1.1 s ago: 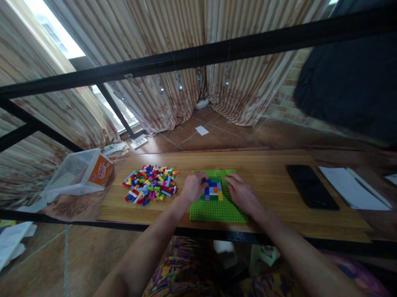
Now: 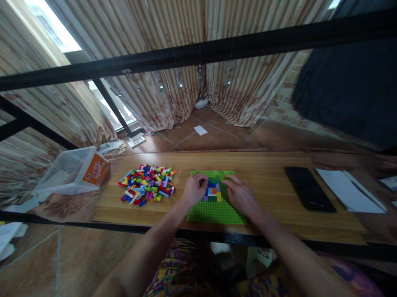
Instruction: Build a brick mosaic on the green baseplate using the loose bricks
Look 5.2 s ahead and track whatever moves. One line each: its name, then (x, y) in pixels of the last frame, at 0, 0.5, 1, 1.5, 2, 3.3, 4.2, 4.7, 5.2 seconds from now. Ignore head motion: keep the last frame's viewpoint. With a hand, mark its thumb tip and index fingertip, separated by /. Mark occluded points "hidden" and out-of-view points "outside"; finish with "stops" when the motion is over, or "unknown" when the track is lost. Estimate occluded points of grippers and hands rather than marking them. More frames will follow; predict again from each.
left hand: (204, 183)/(209, 182) (204, 182)/(208, 181) (205, 182)/(209, 181) (211, 194)/(210, 182) (224, 203)/(216, 182) (221, 202)/(216, 183) (220, 201)/(217, 183) (222, 204)/(217, 184) (149, 198)/(149, 189)
right hand: (230, 188)/(220, 182) (224, 190)/(211, 181) (223, 191)/(210, 181) (234, 189)/(222, 176) (224, 191)/(211, 180) (230, 191)/(222, 179) (232, 185)/(227, 180) stops

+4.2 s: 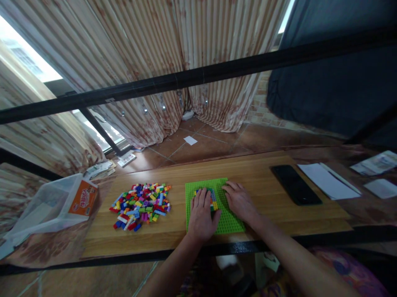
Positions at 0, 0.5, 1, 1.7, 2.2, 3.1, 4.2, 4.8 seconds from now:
long white brick: hidden hidden (122, 221) (122, 221) (129, 223) (194, 196) (196, 193) (196, 192)
left hand: (218, 211)/(212, 193) (221, 214)/(213, 194) (145, 221)/(143, 211) (127, 232)/(128, 224) (127, 228)/(128, 222) (189, 198)/(194, 197) (194, 197)/(196, 197) (196, 197)/(197, 188)

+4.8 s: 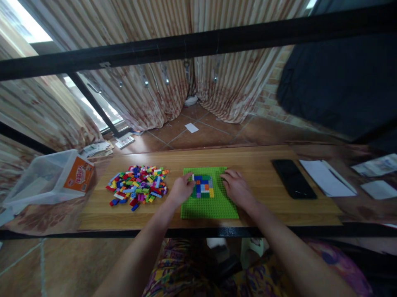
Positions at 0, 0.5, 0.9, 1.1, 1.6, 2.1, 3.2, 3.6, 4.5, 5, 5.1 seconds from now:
long red brick: hidden hidden hidden hidden hidden hidden hidden hidden (173, 188) (200, 206) (201, 207)
left hand: (193, 182)/(194, 174) (194, 183)/(197, 176) (196, 182)/(198, 175) (196, 183)/(196, 175) (197, 184)/(197, 178) (196, 184)/(198, 179) (145, 199)/(146, 193) (151, 204)/(154, 194) (176, 191)/(175, 191) (203, 201)/(199, 194) (203, 201)/(200, 194)
right hand: (224, 181)/(219, 177) (222, 180)/(219, 172) (208, 184)/(211, 165) (206, 185)/(210, 165) (208, 183)/(212, 172) (208, 184)/(212, 173) (212, 185)/(213, 175) (213, 185)/(214, 175) (214, 181)/(210, 175) (201, 216)/(197, 199) (201, 215)/(197, 200)

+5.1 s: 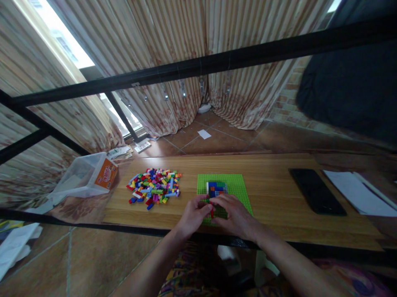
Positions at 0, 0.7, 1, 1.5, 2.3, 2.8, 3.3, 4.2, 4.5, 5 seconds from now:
long red brick: (212, 211) (211, 197) stops
left hand: (214, 205)/(211, 199) (204, 204)/(207, 197) (204, 206)/(208, 197) (204, 206)/(207, 197) (210, 196)/(205, 189) (210, 197)/(206, 188) (210, 197)/(206, 191) (211, 206)/(209, 195) (208, 207)/(209, 198) (165, 210)/(167, 208)
right hand: (212, 220)/(208, 204) (211, 204)/(209, 193) (212, 204)/(211, 190) (212, 205)/(211, 193) (213, 205)/(211, 192) (212, 204)/(210, 192) (212, 204)/(210, 192) (224, 207)/(222, 184) (224, 204)/(220, 184) (224, 202)/(221, 184)

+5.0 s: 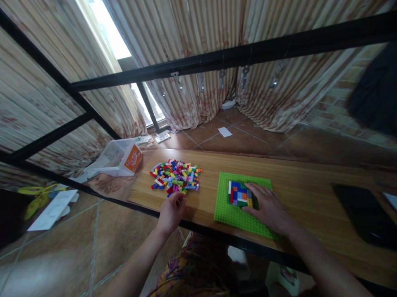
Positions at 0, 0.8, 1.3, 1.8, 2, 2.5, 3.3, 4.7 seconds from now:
left hand: (184, 201)/(186, 199) (184, 193)/(186, 190) (181, 190)/(183, 186) (175, 184)/(177, 176) (177, 186)/(181, 178) (182, 187)/(186, 180) (188, 188)/(196, 182) (164, 188)/(166, 183)

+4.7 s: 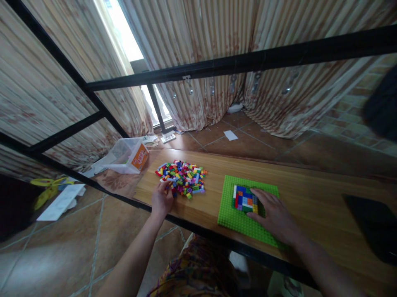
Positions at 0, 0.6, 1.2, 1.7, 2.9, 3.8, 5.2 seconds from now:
long red brick: hidden hidden hidden (151, 173) (157, 175) (226, 208) (189, 216)
small pale brick: hidden hidden hidden hidden hidden (230, 210) (203, 196)
left hand: (169, 188)/(171, 182) (163, 180)/(162, 173) (172, 181)/(177, 177) (153, 176)/(154, 170) (161, 180)/(160, 176) (228, 213)/(229, 212) (191, 220)/(192, 214)
right hand: (250, 210)/(250, 190) (250, 210)/(250, 191) (251, 210)/(250, 190) (251, 210)/(250, 191) (251, 210)/(250, 190) (235, 215)/(238, 219) (202, 199)/(199, 194)

